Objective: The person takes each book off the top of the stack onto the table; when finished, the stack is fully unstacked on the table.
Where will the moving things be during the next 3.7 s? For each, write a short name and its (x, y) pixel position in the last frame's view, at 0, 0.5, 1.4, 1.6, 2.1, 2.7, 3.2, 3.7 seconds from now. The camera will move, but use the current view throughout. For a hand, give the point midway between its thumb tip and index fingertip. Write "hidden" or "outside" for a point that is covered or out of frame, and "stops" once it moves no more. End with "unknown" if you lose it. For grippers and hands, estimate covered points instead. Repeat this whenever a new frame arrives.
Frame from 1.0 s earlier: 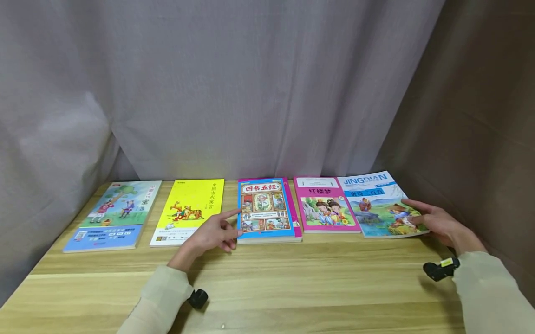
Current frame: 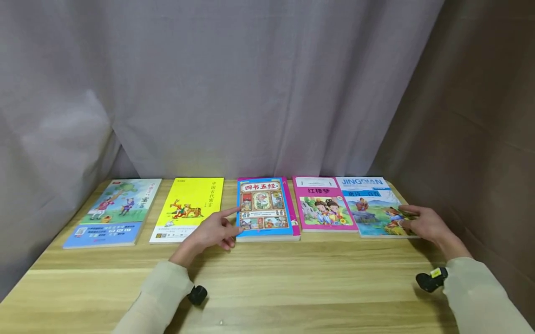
blue-bordered book titled 四书五经: (263, 208) (264, 208) (259, 210) (259, 211) (256, 213) (251, 215) (245, 209) (224, 201)
left hand: (252, 217) (257, 213) (253, 212) (251, 213) (246, 214) (242, 213) (235, 208) (211, 203)
right hand: (408, 215) (408, 211) (349, 195) (336, 202) (308, 216) (301, 221) stops

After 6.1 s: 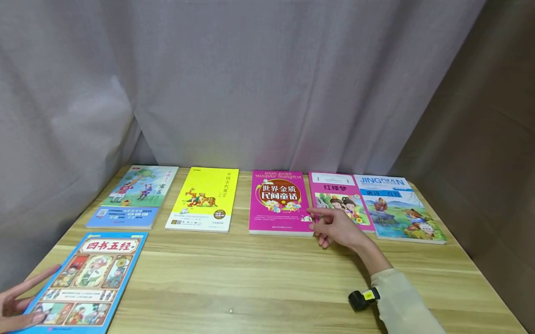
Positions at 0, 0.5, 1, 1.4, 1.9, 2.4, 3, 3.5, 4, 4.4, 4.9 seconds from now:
magenta folk fairy tale book: (280, 200) (280, 200) (280, 200) (280, 200) (280, 200) (280, 200) (280, 200) (291, 198) (289, 197) (287, 199) (282, 201)

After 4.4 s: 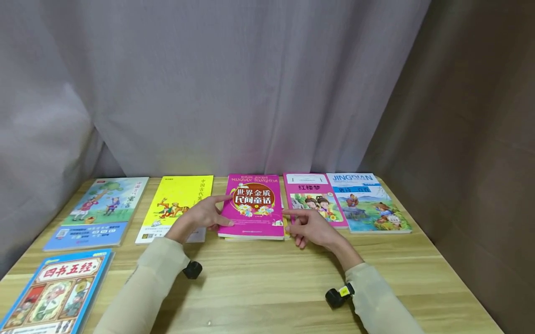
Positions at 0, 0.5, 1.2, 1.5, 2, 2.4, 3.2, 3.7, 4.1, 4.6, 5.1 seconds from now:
magenta folk fairy tale book: (252, 205) (249, 207) (247, 210) (246, 209) (246, 202) (244, 197) (223, 186) (201, 197) (180, 219) (170, 260) (156, 286)
left hand: (243, 208) (238, 207) (237, 208) (237, 205) (239, 198) (236, 196) (210, 190) (184, 204) (160, 232) (147, 269) (133, 292)

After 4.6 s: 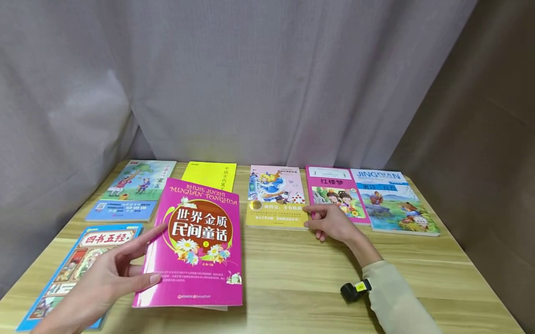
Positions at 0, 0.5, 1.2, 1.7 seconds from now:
magenta folk fairy tale book: (196, 240) (182, 263) (176, 275) hidden
left hand: (174, 246) (161, 266) (158, 276) unknown

